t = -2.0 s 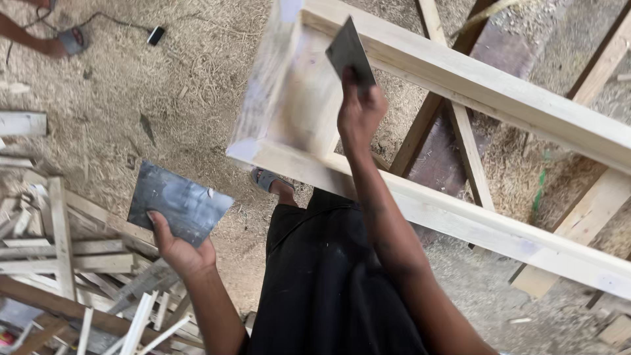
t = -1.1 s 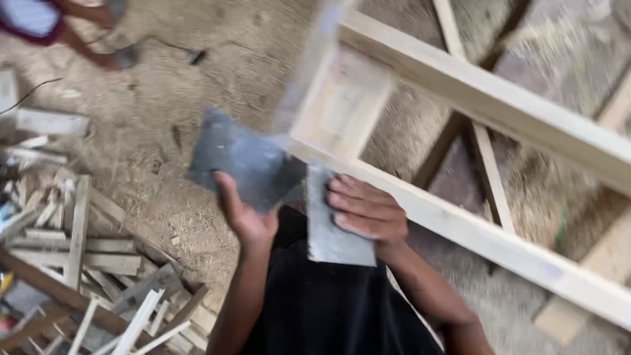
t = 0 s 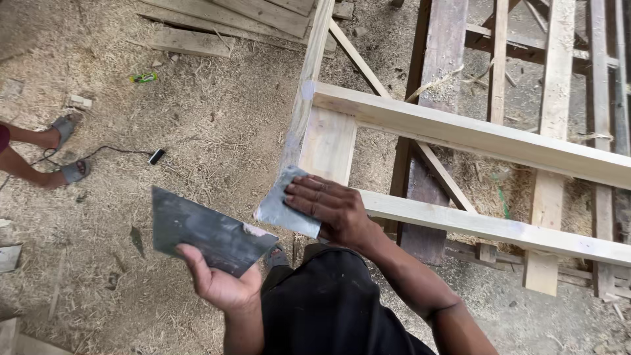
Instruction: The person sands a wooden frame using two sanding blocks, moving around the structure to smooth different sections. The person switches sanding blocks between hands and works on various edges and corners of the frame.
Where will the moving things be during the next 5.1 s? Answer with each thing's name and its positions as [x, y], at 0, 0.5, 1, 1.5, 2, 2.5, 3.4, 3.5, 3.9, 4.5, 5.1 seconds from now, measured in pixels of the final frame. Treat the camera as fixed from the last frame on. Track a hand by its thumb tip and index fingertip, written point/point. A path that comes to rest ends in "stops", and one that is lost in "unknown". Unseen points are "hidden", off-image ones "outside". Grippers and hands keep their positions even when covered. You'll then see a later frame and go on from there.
larger grey metal scraper plate: [205, 233] [221, 213] [231, 211] [286, 240] [378, 266] [412, 262] [444, 262] [442, 262] [426, 268] [429, 254] [395, 268]
smaller grey metal scraper plate: [290, 203] [278, 219] [317, 271] [452, 278] [520, 291] [538, 290] [484, 314] [494, 310] [511, 293] [466, 315] [461, 292]
left hand: [178, 251]/[188, 231] [209, 224]/[222, 236] [212, 217]/[219, 206] [273, 238]/[274, 227] [374, 258]/[369, 246] [414, 257]/[400, 247] [448, 257]/[431, 248] [445, 259]/[429, 249] [428, 264]/[415, 254] [430, 253]/[414, 239] [391, 271]/[385, 264]
right hand: [301, 208]/[287, 197] [293, 231]/[268, 215] [333, 277]/[316, 263] [462, 297]/[455, 273] [526, 293]/[528, 277] [537, 292]/[537, 285] [484, 320]/[488, 314] [493, 314]/[500, 309] [515, 295]/[518, 289] [471, 319]/[469, 314] [458, 296]/[460, 288]

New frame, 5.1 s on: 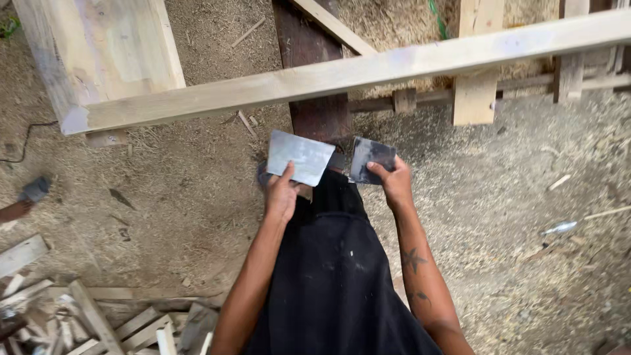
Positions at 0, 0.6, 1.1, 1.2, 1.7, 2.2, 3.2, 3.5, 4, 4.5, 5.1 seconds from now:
larger grey metal scraper plate: [299, 158] [319, 138] [324, 128] [325, 126] [322, 126] [318, 119] [319, 125] [325, 125] [317, 129] [314, 136] [322, 127]
smaller grey metal scraper plate: [373, 161] [334, 140] [327, 138] [327, 145] [324, 136] [319, 125] [327, 133] [329, 145] [323, 122] [384, 150] [334, 145]
left hand: [289, 164]/[291, 157] [316, 151]/[322, 147] [323, 146]/[332, 147] [322, 143]/[331, 145] [326, 144]/[332, 151] [328, 143]/[332, 150] [324, 145]/[331, 154] [325, 145]/[332, 150] [326, 145]/[332, 151] [319, 155]/[320, 140] [320, 142]/[330, 149]
right hand: [369, 166]/[372, 156] [339, 154]/[333, 139] [321, 141]/[325, 137] [322, 145]/[325, 141] [318, 135]/[325, 132] [313, 124]/[317, 120] [325, 130]/[330, 128] [325, 140]/[331, 140] [319, 118]/[323, 115] [391, 149]/[385, 143] [337, 149]/[330, 138]

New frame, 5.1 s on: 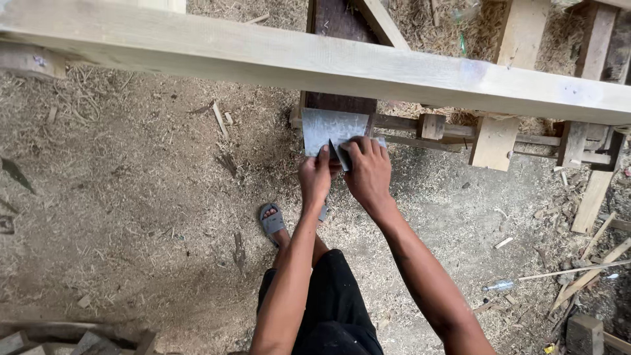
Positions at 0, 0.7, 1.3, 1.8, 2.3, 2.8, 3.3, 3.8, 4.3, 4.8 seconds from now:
larger grey metal scraper plate: [332, 131] [344, 129] [320, 173] [283, 195] [383, 188] [369, 158] [366, 157] [364, 137] [360, 144] [353, 143]
smaller grey metal scraper plate: [355, 152] [340, 142] [341, 112] [339, 133] [339, 133] [330, 128] [330, 127] [323, 129] [323, 126] [324, 123]
left hand: [327, 148]/[334, 159] [331, 157]/[331, 168] [307, 190]/[311, 202] [277, 213]/[283, 223] [326, 179]/[334, 175] [336, 155]/[342, 161] [336, 149]/[341, 162] [339, 153]/[341, 170] [343, 153]/[338, 168] [336, 159]/[336, 161]
right hand: [351, 159]/[347, 143] [329, 143]/[333, 137] [334, 135]/[338, 112] [327, 186]/[314, 159] [391, 197]/[389, 180] [367, 167]/[362, 160] [347, 163]/[345, 146] [342, 144]/[345, 131] [343, 154]/[341, 142] [330, 148]/[330, 136]

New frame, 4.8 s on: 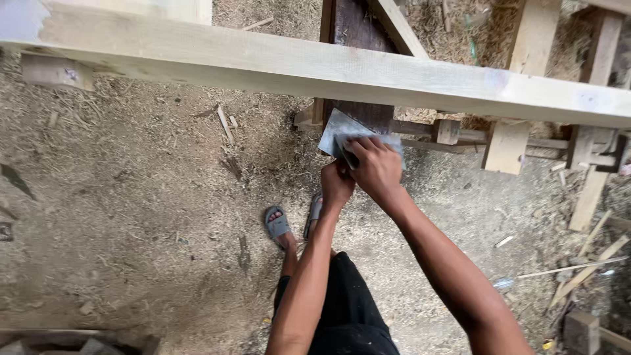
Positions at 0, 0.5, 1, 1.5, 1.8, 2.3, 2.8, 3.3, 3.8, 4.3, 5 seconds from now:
larger grey metal scraper plate: [371, 151] [359, 134] [357, 153] [353, 138] [357, 135] [355, 149] [352, 121] [418, 181] [387, 168] [378, 160] [367, 161]
smaller grey metal scraper plate: [339, 130] [332, 142] [349, 126] [349, 125] [349, 125] [349, 124] [341, 138] [330, 157] [347, 144] [341, 147] [342, 142]
left hand: [350, 165]/[350, 168] [357, 165]/[354, 173] [359, 162]/[355, 165] [359, 169]/[354, 169] [360, 165]/[353, 166] [354, 164]/[351, 161] [355, 159]/[355, 170] [330, 183]/[329, 175] [332, 167]/[316, 159] [341, 162]/[348, 166] [340, 166]/[343, 180]
right hand: [348, 155]/[348, 144] [343, 144]/[338, 130] [343, 148]/[336, 140] [332, 139]/[333, 133] [331, 129]/[332, 124] [329, 135]/[331, 130] [337, 113]/[335, 109] [415, 176]/[412, 168] [370, 170]/[365, 156] [355, 163]/[357, 153] [344, 161]/[347, 156]

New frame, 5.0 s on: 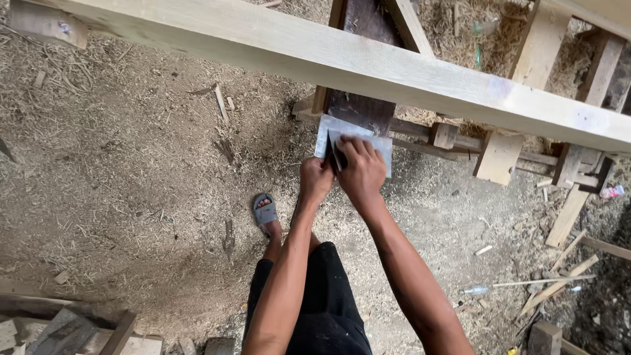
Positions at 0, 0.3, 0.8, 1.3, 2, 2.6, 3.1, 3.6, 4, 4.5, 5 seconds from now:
larger grey metal scraper plate: [361, 153] [362, 155] [355, 133] [361, 151] [369, 149] [405, 237] [479, 260] [532, 277] [562, 311] [531, 347] outside
smaller grey metal scraper plate: [337, 132] [351, 131] [350, 129] [349, 127] [340, 135] [294, 255] outside outside outside outside outside
left hand: [334, 157]/[335, 171] [337, 157]/[337, 169] [336, 163]/[337, 171] [341, 162]/[344, 171] [345, 157]/[346, 166] [280, 254]/[286, 241] outside/[398, 351] outside outside outside outside
right hand: [338, 151]/[341, 146] [336, 153]/[340, 148] [338, 138]/[337, 129] [338, 148]/[345, 139] [349, 141]/[353, 135] [412, 238]/[413, 203] [490, 272]/[518, 191] [558, 293]/[614, 195] [582, 313]/[588, 279] [542, 341]/[545, 326] outside/[483, 346]

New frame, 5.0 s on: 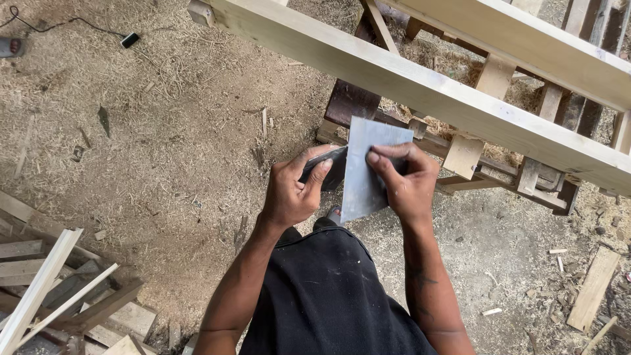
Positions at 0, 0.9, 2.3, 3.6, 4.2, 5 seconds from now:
larger grey metal scraper plate: [374, 168] [395, 191] [362, 168] [364, 128] [366, 160] [369, 188]
smaller grey metal scraper plate: [326, 168] [320, 128] [315, 188] [329, 191] [331, 200] [329, 188]
left hand: [327, 162]/[333, 147] [309, 141]/[315, 121] [326, 180]/[322, 168] [331, 191]/[333, 179] [331, 198]/[337, 187] [332, 184]/[336, 173]
right hand: [374, 157]/[377, 152] [398, 185]/[412, 173] [354, 187]/[357, 186] [374, 103]/[395, 83] [374, 133]/[384, 111] [377, 164]/[381, 149]

